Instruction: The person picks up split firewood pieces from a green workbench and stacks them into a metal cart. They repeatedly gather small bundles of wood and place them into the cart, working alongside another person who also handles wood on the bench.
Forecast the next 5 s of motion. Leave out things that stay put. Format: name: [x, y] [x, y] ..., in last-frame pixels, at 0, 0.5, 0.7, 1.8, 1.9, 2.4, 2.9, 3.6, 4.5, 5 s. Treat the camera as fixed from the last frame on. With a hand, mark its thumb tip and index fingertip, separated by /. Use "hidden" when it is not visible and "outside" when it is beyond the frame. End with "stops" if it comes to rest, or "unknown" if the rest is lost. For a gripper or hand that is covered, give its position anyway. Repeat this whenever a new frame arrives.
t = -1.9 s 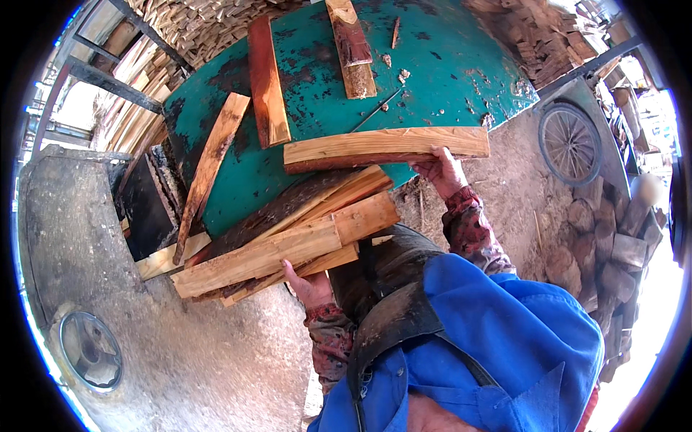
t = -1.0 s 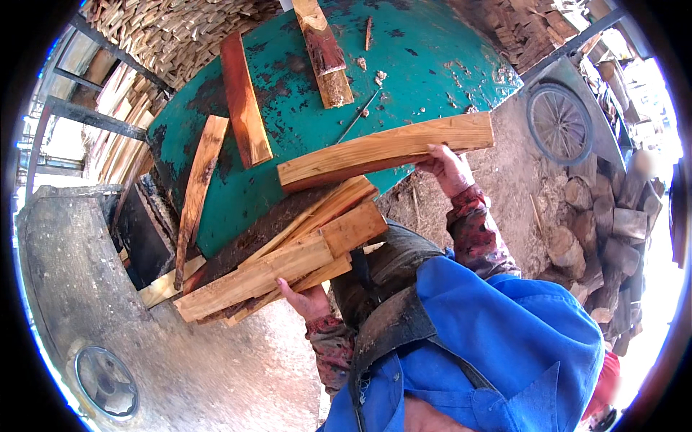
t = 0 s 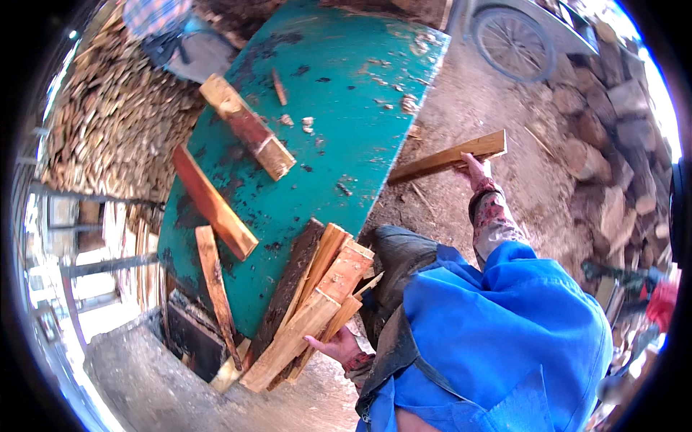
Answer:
bundle of split wood slabs: [310, 308] [304, 312] [304, 318] [301, 328] [300, 329] [298, 327] [308, 321] [310, 320] [309, 325] [315, 321]
orange slab with dark bark patches: [216, 289] [216, 289] [216, 289] [217, 336] [239, 342] [271, 338] [286, 317] [295, 309] [285, 323] [300, 317]
left hand: [309, 333]/[307, 322] [314, 335]/[316, 322] [319, 329]/[319, 318] [322, 318]/[320, 309] [322, 319]/[321, 309] [321, 324]/[321, 311] [322, 326]/[322, 313] [318, 336]/[317, 321] [322, 338]/[321, 319] [338, 336]/[336, 317]
right hand: [465, 154]/[465, 155] [388, 136]/[390, 138] [282, 212]/[280, 203] [251, 300]/[228, 293] [274, 308]/[250, 301] [289, 302]/[278, 293] [278, 283]/[265, 270] [273, 280]/[258, 268] [318, 294]/[316, 273] [349, 301]/[348, 278]

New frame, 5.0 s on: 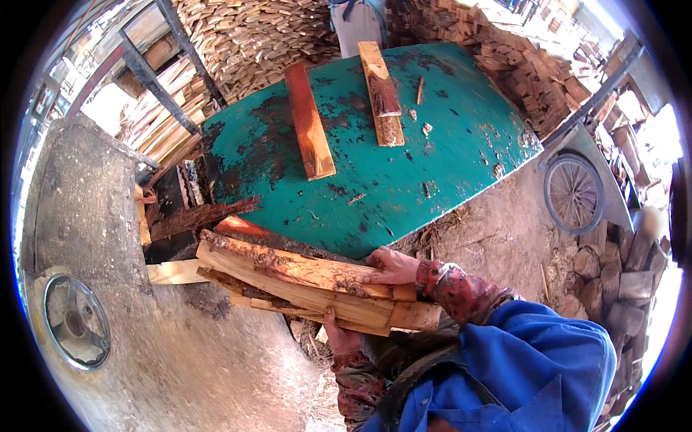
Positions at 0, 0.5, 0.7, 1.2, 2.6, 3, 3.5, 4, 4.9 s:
bundle of split wood slabs: [314, 283] [346, 283] [386, 264] [560, 180] [597, 182] [603, 176] [605, 168] [612, 165] [612, 136]
orange slab with dark bark patches: [305, 269] [342, 269] [387, 252] [571, 190] [604, 188] [609, 179] [611, 174] [617, 169] [617, 142]
left hand: [329, 309]/[332, 295] [357, 314]/[358, 301] [385, 307]/[379, 292] [534, 248]/[509, 221] [592, 191]/[587, 191] [602, 184]/[595, 183] [607, 173]/[604, 175] [616, 166]/[613, 167] [617, 130]/[614, 131]
right hand: [366, 282]/[371, 265] [395, 301]/[392, 277] [442, 294]/[430, 266] [578, 269]/[566, 241] [604, 211]/[597, 214] [610, 202]/[603, 205] [611, 189]/[606, 192] [615, 183]/[610, 184] [617, 146]/[613, 146]

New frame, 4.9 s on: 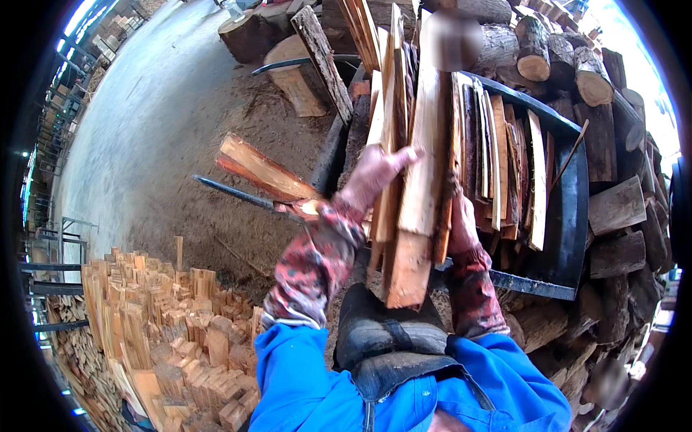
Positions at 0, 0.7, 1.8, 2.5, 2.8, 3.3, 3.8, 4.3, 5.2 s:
bundle of split wood slabs: [416, 162] [381, 127] [380, 133] stops
orange slab with dark bark patches: [450, 162] [393, 116] [407, 127] [407, 127] [407, 127] [407, 127] [407, 127] hidden hidden
thin light brown board: [492, 157] [492, 157] [492, 157] [492, 157] [492, 157] [501, 156] [561, 143] [398, 109] [305, 77]
left hand: [416, 150]/[412, 150] [346, 160]/[328, 143] [339, 261]/[335, 253] [377, 271]/[371, 266] [387, 283]/[381, 280] [382, 297]/[377, 293] [380, 294]/[376, 291] [353, 278]/[350, 276] [333, 281]/[332, 280]
right hand: [452, 188]/[438, 196] [371, 162]/[391, 146] [392, 219]/[408, 198] [398, 255]/[405, 237] [473, 235]/[482, 223] [503, 216]/[509, 208] [608, 213]/[607, 193] [507, 60]/[491, 50] [247, 13]/[262, 6]

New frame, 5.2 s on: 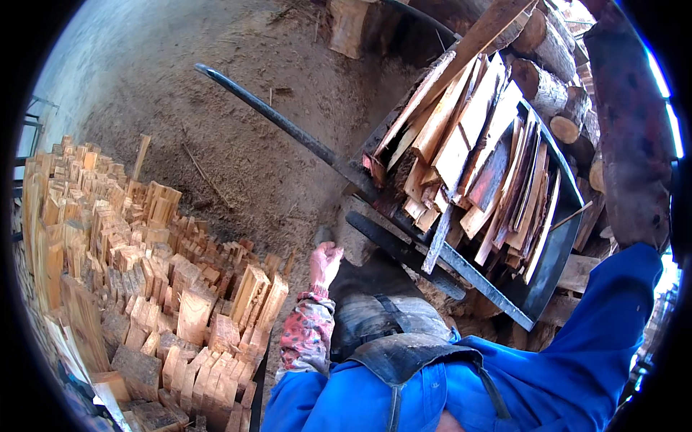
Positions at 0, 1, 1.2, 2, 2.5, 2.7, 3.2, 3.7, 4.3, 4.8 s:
thin light brown board: [476, 43] [444, 55] [444, 61] [444, 61] [444, 61] [444, 61] [444, 61] hidden hidden hidden
left hand: [340, 248]/[334, 245] [340, 245]/[335, 243] [351, 238]/[347, 233] [320, 287]/[317, 287] [355, 319]/[356, 329] [360, 327]/[362, 336] [347, 367]/[347, 364] [336, 408]/[336, 404] [338, 419]/[339, 416] outside
right hand: outside [464, 38]/[465, 32] [482, 99]/[494, 95] [429, 104]/[449, 88] [450, 86]/[449, 82] [443, 99]/[443, 94] [346, 310]/[343, 303] [293, 379]/[289, 375] [253, 420]/[248, 415] outside/[239, 429]

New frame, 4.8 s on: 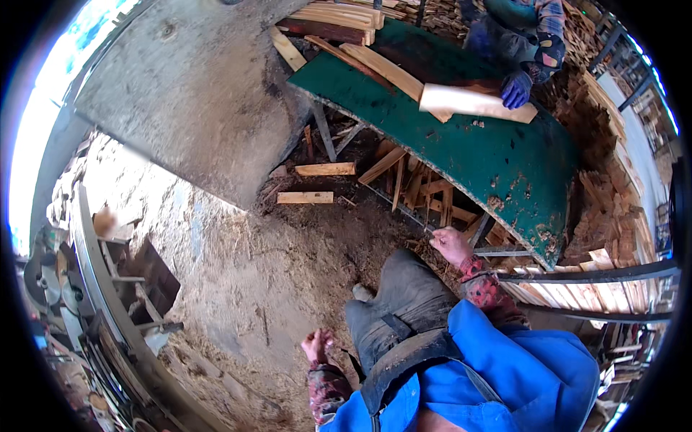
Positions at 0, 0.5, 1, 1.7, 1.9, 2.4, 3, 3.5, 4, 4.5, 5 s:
wide slab with partial bark: [476, 103] [476, 103] [464, 112] [367, 83] [369, 89] [374, 96] [380, 87] [335, 59] [324, 75] [334, 88] [334, 88]
pale flat plank: [287, 49] [287, 49] [287, 49] [287, 49] [287, 49] [289, 44] [289, 45] [313, 78] [310, 77] [312, 80] [314, 70]
pointed reddish slab: [348, 60] [348, 60] [348, 60] [348, 60] [348, 60] [348, 60] [348, 60] [348, 60] [326, 55] [329, 66] [323, 72]
left hand: [318, 329]/[320, 331] [317, 265]/[319, 268] [306, 170]/[308, 174] [293, 75]/[292, 79] [302, 72]/[303, 74] [292, 53]/[289, 54] [291, 55]/[291, 56] [329, 104]/[326, 104] [325, 97]/[326, 104] [329, 98]/[328, 104] [320, 90]/[324, 98]
right hand: [431, 243]/[434, 235] [453, 158]/[457, 134] [467, 158]/[465, 131] [371, 122]/[383, 102] [372, 127]/[380, 102] [372, 129]/[380, 101] [377, 111]/[386, 87] [339, 75]/[352, 60] [332, 68]/[343, 56] [340, 68]/[346, 65] [327, 79]/[332, 71]

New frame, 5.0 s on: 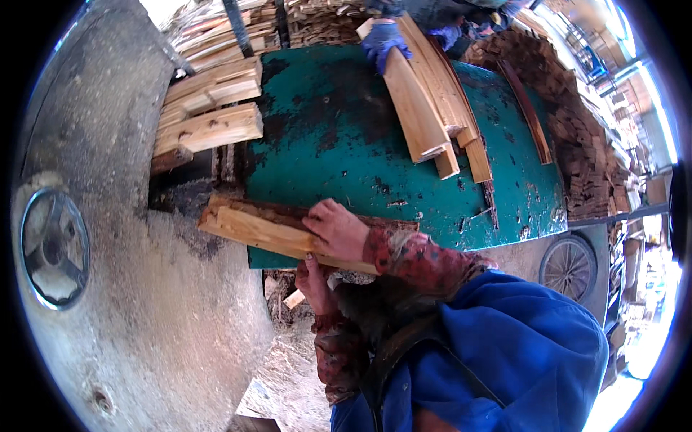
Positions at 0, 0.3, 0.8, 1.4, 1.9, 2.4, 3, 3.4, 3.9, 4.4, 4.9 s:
pale flat plank: [283, 240] [287, 247] [298, 251] [290, 250] [282, 251] [281, 248] [275, 243] [272, 241] [274, 245] [270, 243] [267, 242]
pointed reddish slab: [292, 230] [302, 248] [323, 259] [315, 258] [314, 251] [314, 246] [314, 238] stops
thin pale plank with dark bark strip: [476, 151] [476, 151] [501, 164] [505, 136] [509, 146] [244, 215] [206, 273] stops
dark bark-covered slab: [171, 161] [171, 161] [171, 161] [171, 161] [171, 161] [171, 161] [171, 161] [221, 158] [215, 164] [231, 164] [256, 187]
left hand: [309, 255]/[314, 251] [316, 247]/[308, 246] [314, 249]/[307, 250] [314, 252]/[310, 252] [320, 249]/[315, 251] [325, 244]/[318, 249] stops
right hand: [314, 242]/[306, 222] [345, 267]/[337, 251] [483, 191]/[500, 174] [500, 182]/[504, 173] [515, 199]/[520, 180] [362, 191]/[343, 167] [297, 161]/[298, 134] [298, 157]/[305, 130] [276, 169]/[278, 155] [311, 164]/[316, 154] [369, 179]/[373, 167]

